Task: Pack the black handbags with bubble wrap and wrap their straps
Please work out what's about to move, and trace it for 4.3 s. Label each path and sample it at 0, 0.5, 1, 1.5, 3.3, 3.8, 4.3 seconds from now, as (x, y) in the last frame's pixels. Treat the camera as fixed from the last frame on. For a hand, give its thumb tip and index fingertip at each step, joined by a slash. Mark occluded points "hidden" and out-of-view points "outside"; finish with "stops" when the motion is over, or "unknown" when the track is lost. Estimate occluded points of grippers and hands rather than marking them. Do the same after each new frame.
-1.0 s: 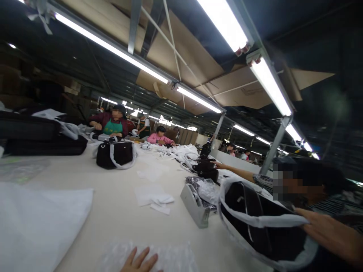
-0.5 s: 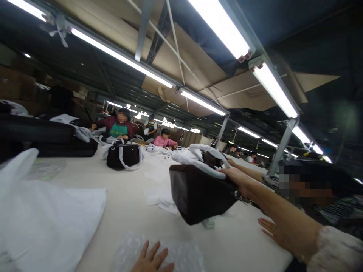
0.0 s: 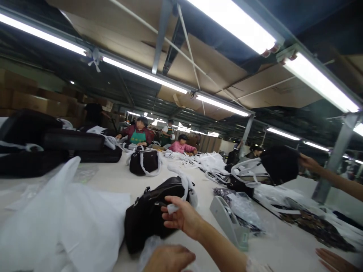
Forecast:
black handbag with white-wrapped straps: (154, 215) (162, 214) (160, 215) (162, 213) (168, 221) (168, 222) (172, 217)
left hand: (186, 261)/(191, 256) (155, 212)/(162, 211) (164, 226)/(167, 224) (162, 224)/(166, 224) (167, 233)/(160, 242) (164, 232)/(159, 243) (165, 223)/(160, 232)
right hand: (170, 199)/(167, 200) (172, 226)/(166, 232) (184, 222)/(173, 192) unknown

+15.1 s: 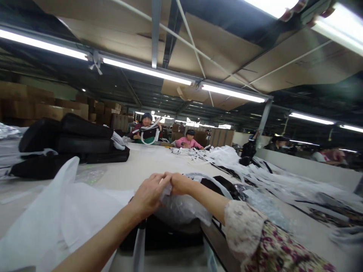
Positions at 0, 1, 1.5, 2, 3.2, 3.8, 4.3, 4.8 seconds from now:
black handbag with white-wrapped straps: (164, 236) (173, 238) (183, 237) (199, 243) (180, 254) (183, 251) (184, 249) (177, 241)
clear bubble wrap sheet: (179, 208) (179, 205) (173, 200) hidden (187, 217) (168, 205) (164, 199) hidden
left hand: (158, 201)/(170, 178) (181, 194)/(185, 197) (205, 215)/(207, 205) unknown
right hand: (169, 196)/(162, 182) (217, 254)/(213, 244) (234, 192)/(231, 194) (226, 187)/(222, 184) (255, 199)/(250, 198) (260, 200)/(254, 200) (236, 189)/(232, 190) (186, 204)/(183, 199)

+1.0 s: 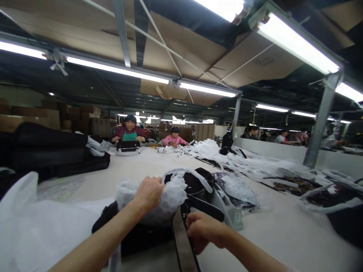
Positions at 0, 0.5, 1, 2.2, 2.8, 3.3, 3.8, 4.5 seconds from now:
black handbag with white-wrapped straps: (149, 236) (153, 232) (157, 234) (146, 250) (145, 245) (147, 244) (147, 238) (139, 244)
clear bubble wrap sheet: (154, 202) (146, 199) hidden (161, 212) (138, 205) (135, 200) hidden hidden
left hand: (156, 192)/(160, 194) (178, 207)/(180, 198) unknown
right hand: (188, 240)/(186, 232) (199, 181)/(200, 183) (187, 178)/(187, 176) (207, 184)/(208, 184) (209, 184)/(210, 185) (191, 178)/(192, 179) (154, 200)/(153, 197) (207, 205)/(204, 199)

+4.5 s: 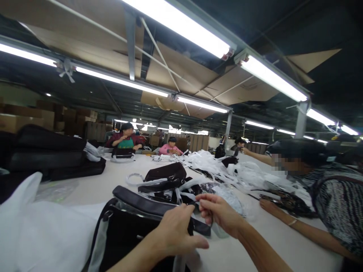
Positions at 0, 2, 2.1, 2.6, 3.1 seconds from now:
black handbag with white-wrapped straps: (139, 236) (153, 234) (153, 236) (142, 240) (133, 250)
left hand: (203, 243)/(196, 224) (146, 185)/(143, 187) (143, 187)/(142, 184) (125, 213)/(135, 187) (107, 224)/(117, 191)

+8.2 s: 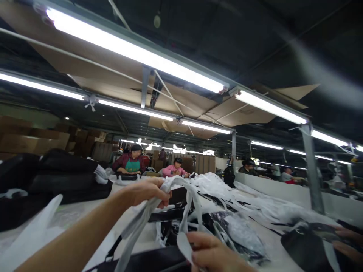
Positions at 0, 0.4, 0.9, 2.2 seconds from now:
black handbag with white-wrapped straps: (147, 262) (165, 258) (162, 262) (170, 257)
thin white tie strip: hidden (178, 198) (184, 195) (178, 177)
left hand: (173, 202)/(171, 198) (178, 178)/(167, 193) (179, 184)/(176, 185) (177, 168)/(176, 170)

